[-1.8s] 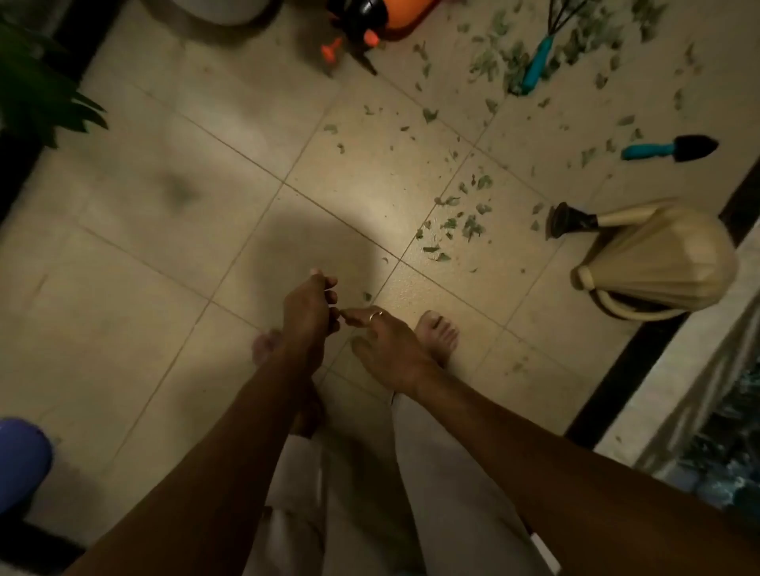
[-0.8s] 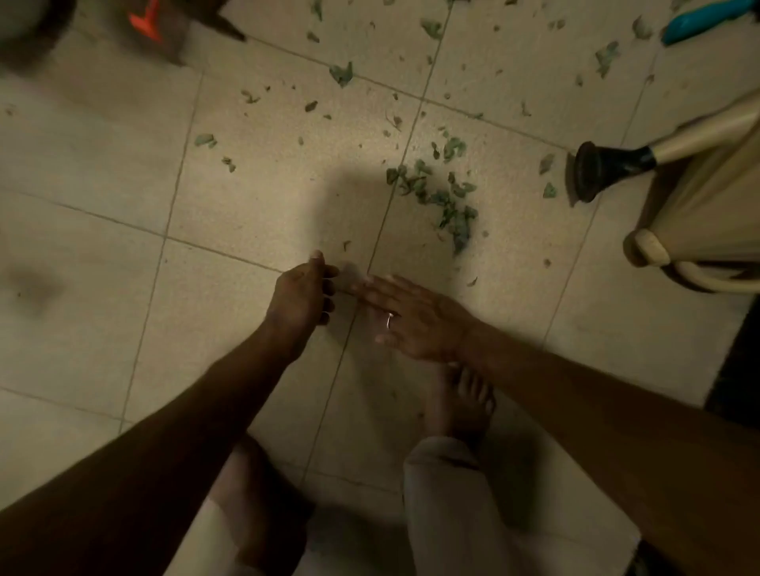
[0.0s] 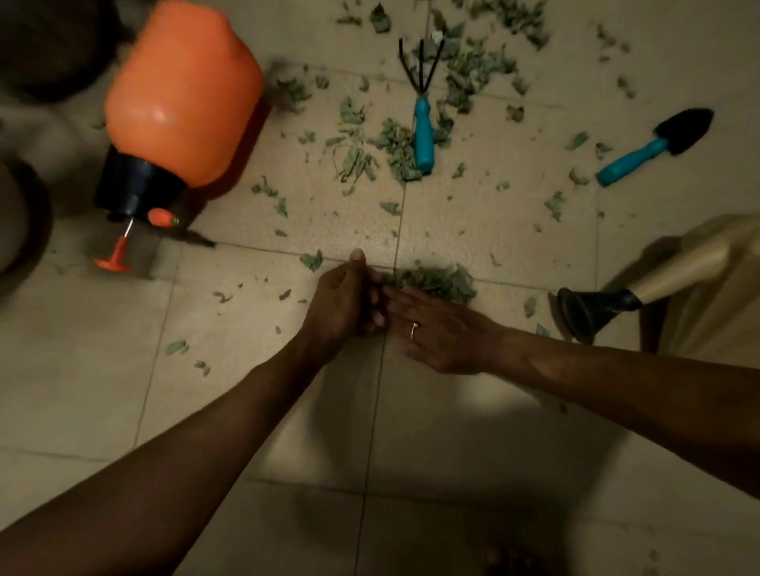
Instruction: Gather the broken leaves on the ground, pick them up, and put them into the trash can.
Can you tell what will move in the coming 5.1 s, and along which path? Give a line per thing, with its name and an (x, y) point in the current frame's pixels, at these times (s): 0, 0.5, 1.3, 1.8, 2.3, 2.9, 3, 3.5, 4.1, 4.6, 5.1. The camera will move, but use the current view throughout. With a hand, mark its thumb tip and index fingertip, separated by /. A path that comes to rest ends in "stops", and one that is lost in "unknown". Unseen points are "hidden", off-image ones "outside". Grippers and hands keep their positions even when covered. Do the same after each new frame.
bunch of broken green leaves: (435, 283) (407, 278) (366, 280) (366, 290) (376, 296) (368, 291) (366, 288) (360, 308) (348, 289) (337, 287) (346, 287)
left hand: (358, 251)/(381, 287) (265, 247)/(278, 233) (250, 237)/(291, 252) (268, 225)/(307, 242) (321, 219)/(389, 233) (319, 224)/(344, 264) (297, 225)/(322, 264) (275, 227)/(300, 261) (322, 236)/(378, 253) (330, 244)/(363, 250) (333, 239)/(376, 253)
right hand: (396, 339)/(375, 304) (415, 270)/(453, 227) (362, 300)/(347, 242) (378, 272)/(373, 273) (346, 259)/(342, 247) (385, 266)/(365, 255) (373, 294)/(369, 259) (367, 298)/(366, 302) (347, 268)/(332, 263) (347, 268)/(332, 252) (343, 274)/(346, 268)

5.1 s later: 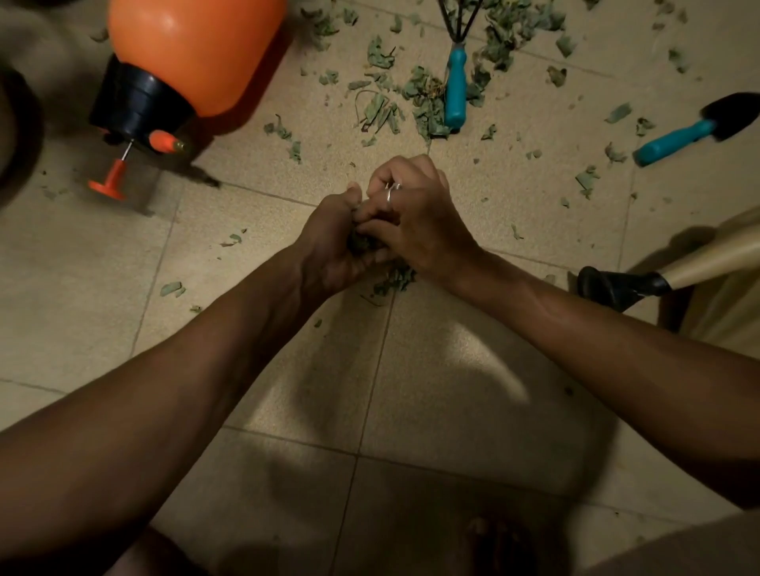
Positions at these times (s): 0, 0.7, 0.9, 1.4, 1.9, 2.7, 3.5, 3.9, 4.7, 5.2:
bunch of broken green leaves: (360, 241) hidden hidden hidden hidden hidden hidden (318, 246) (331, 245) hidden
left hand: (349, 190)/(394, 209) (326, 189)/(324, 206) (304, 186)/(304, 204) (279, 199)/(278, 217) (282, 211)/(283, 230) (285, 210)/(288, 232) (257, 206)/(266, 231) (319, 212)/(328, 222) (346, 217)/(350, 218) (237, 213)/(234, 240)
right hand: (358, 226)/(361, 221) (366, 317)/(385, 227) (342, 303)/(373, 201) (373, 232)/(427, 173) (359, 163)/(350, 147) (346, 201)/(339, 176) (355, 283)/(345, 286) (330, 217)/(321, 204) (331, 236)/(335, 237) (301, 275)/(322, 223)

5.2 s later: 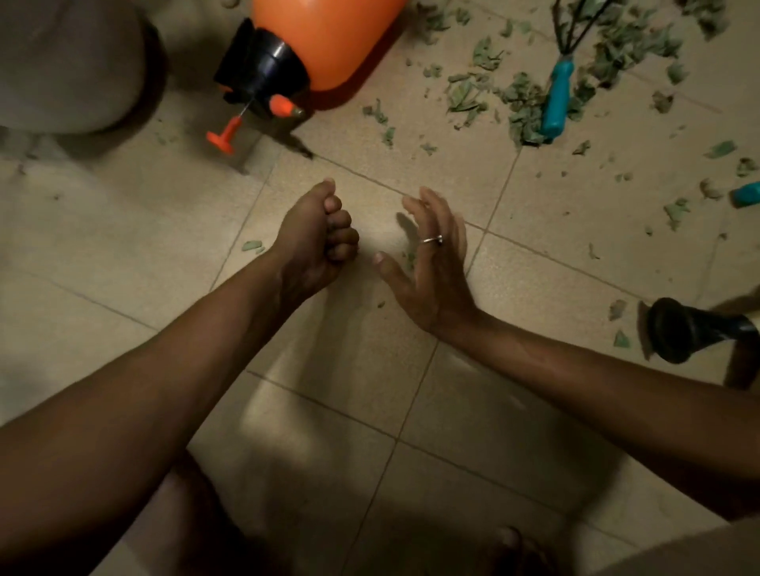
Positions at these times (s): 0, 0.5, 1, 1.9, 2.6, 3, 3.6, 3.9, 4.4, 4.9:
left hand: (330, 185)/(326, 209) (163, 224)/(169, 253) (140, 235)/(144, 263) (197, 220)/(208, 252) (171, 217)/(179, 248) (179, 211)/(184, 245) (184, 207)/(191, 240) (195, 208)/(202, 240) (210, 199)/(216, 232) (232, 199)/(240, 229)
right hand: (379, 254)/(406, 208) (286, 230)/(287, 203) (205, 214)/(204, 230) (293, 263)/(324, 215) (256, 231)/(251, 254) (308, 247)/(315, 210) (286, 249)/(334, 180) (300, 258)/(295, 208) (333, 285)/(322, 224) (343, 268)/(335, 275)

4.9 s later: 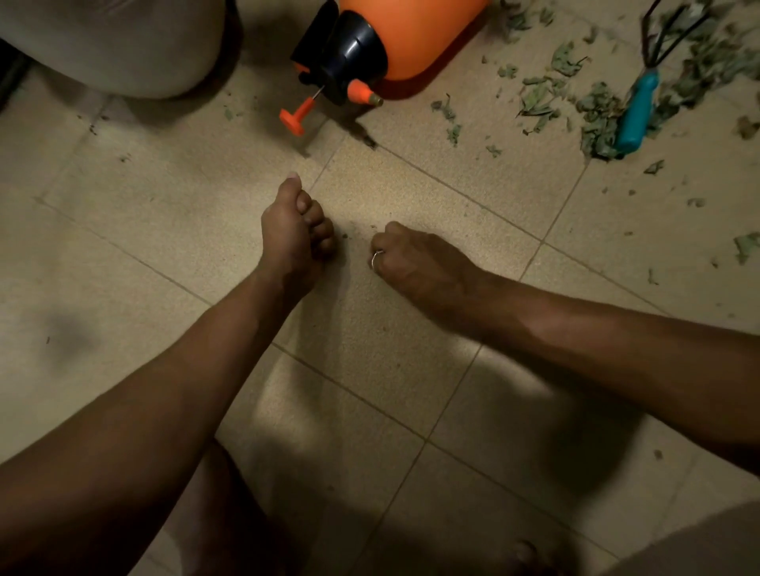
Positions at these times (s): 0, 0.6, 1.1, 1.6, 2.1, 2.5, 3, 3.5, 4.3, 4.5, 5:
bunch of broken green leaves: hidden (372, 243) (393, 252) hidden hidden hidden hidden hidden (400, 253) (459, 220) outside
left hand: (295, 180)/(302, 211) (368, 210)/(376, 224) (410, 214)/(424, 216) (324, 170)/(318, 191) (256, 185)/(249, 207) (262, 185)/(254, 208) (264, 195)/(265, 220) (267, 190)/(267, 212) (433, 236)/(438, 240) (517, 181)/(539, 192) unknown
right hand: (394, 263)/(384, 268) (406, 224)/(402, 212) (399, 234)/(398, 224) (401, 342)/(402, 231) (336, 264)/(332, 173) (376, 262)/(377, 264) (325, 228)/(356, 181) (363, 267)/(339, 232) (443, 244)/(437, 238) (519, 163)/(552, 144) unknown

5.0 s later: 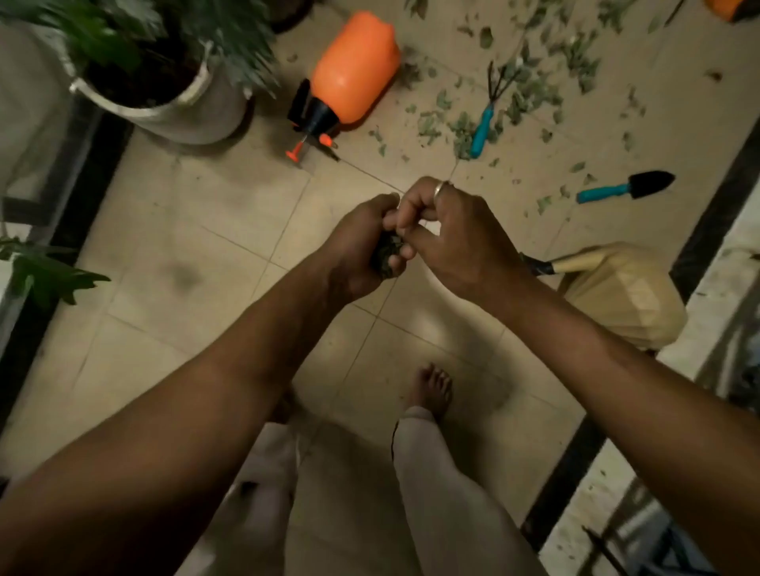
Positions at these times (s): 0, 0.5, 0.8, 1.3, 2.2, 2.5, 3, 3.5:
bunch of broken green leaves: (387, 249) (192, 415) (93, 498) outside outside outside hidden hidden
left hand: (397, 210)/(410, 219) (216, 303)/(209, 331) outside outside outside (183, 360)/(221, 369) (536, 330)/(540, 357) (579, 258)/(568, 285)
right hand: (399, 224)/(402, 222) (169, 317)/(187, 340) outside outside outside (260, 362)/(255, 376) (567, 363)/(545, 363) (601, 295)/(589, 298)

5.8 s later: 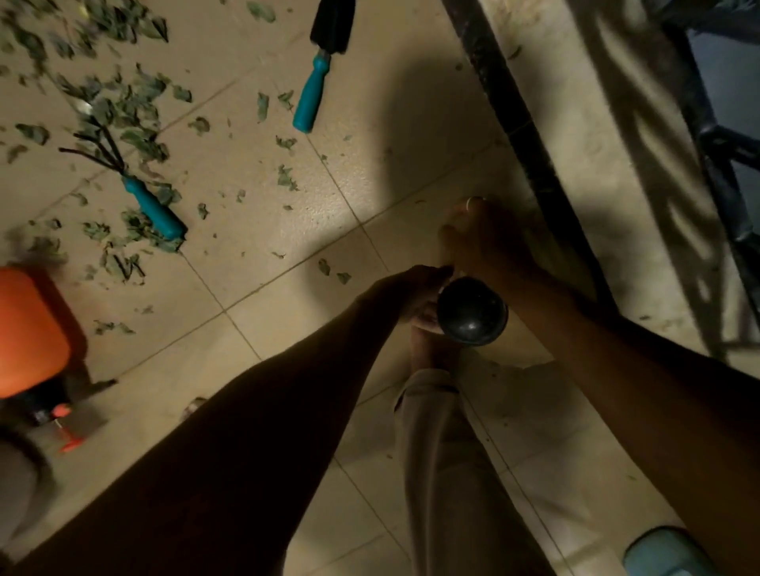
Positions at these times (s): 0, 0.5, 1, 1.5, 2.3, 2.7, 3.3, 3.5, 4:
beige watering can with black spout: (487, 285) (551, 299) (551, 299) (551, 299) hidden hidden hidden hidden hidden
hand rake with teal handle: (132, 184) (132, 184) (132, 184) (132, 184) (129, 195) (93, 132) (198, 46) (196, 45) (190, 44)
left hand: (452, 276)/(450, 290) (302, 283)/(312, 283) (232, 242)/(243, 238) (178, 227)/(196, 226) (86, 211)/(110, 226) (100, 201)/(119, 209) (140, 181)/(150, 184) (131, 183)/(141, 182) (94, 207)/(106, 206)
right hand: (441, 226)/(448, 217) (358, 281)/(386, 265) (283, 237)/(307, 210) (238, 154)/(245, 123) (107, 196)/(122, 173) (60, 122)/(83, 115) (189, 30)/(197, 7) (191, 23)/(197, 0) (49, 53)/(37, 29)

